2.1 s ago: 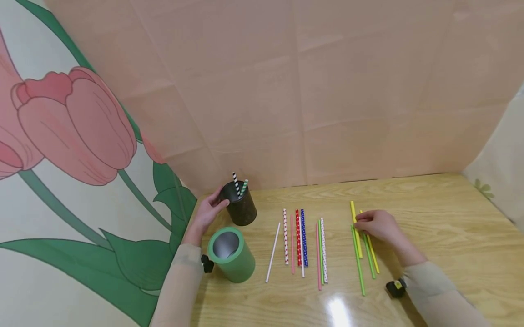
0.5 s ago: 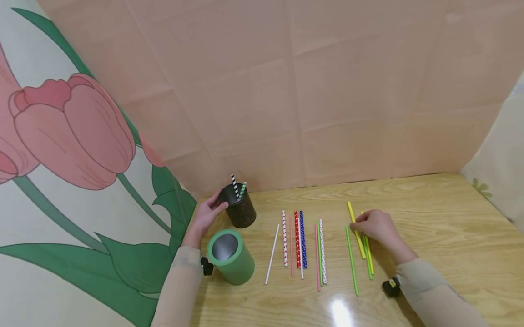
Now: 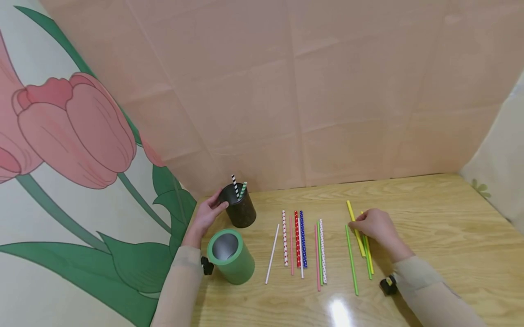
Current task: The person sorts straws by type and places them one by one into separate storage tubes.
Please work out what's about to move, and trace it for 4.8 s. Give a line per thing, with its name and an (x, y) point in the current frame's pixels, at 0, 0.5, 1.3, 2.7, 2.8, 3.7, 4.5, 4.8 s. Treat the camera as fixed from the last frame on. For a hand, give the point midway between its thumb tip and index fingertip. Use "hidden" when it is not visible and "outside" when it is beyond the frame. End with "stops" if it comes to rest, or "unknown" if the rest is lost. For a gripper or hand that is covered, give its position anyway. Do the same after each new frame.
thick yellow straw: (356, 229) (356, 228) (356, 225) (361, 218) (361, 216) (361, 208) (357, 201) (348, 198)
right hand: (365, 226) (366, 226) (365, 221) (369, 212) (369, 211) (370, 202) (366, 195) (358, 193)

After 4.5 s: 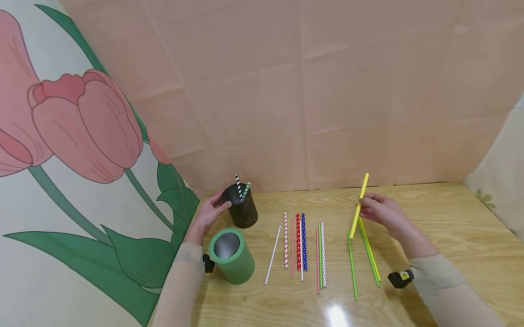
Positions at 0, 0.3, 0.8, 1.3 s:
thick yellow straw: (359, 205) (350, 202) (335, 193) (318, 186)
right hand: (368, 199) (360, 197) (345, 189) (329, 182)

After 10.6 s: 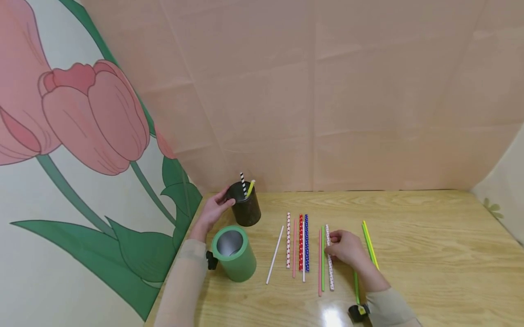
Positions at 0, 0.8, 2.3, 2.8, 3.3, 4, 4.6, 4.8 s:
white dotted paper straw: (330, 257) (332, 254) (336, 248) (341, 242) (343, 230) (303, 203) (290, 204) (287, 203)
right hand: (339, 245) (341, 241) (345, 234) (350, 227) (351, 215) (312, 188) (299, 187) (296, 186)

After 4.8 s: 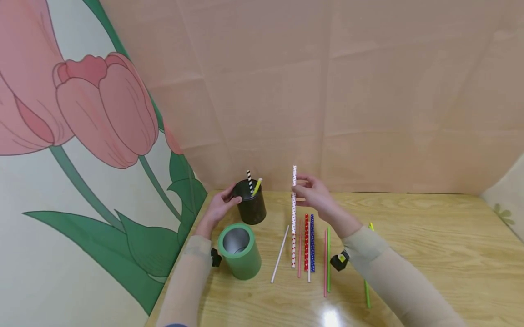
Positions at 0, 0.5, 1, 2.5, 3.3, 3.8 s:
white dotted paper straw: (294, 200) (284, 192) (281, 185) (264, 177) (253, 192) (253, 192)
right hand: (303, 183) (296, 176) (295, 172) (277, 170) (275, 175) (299, 179)

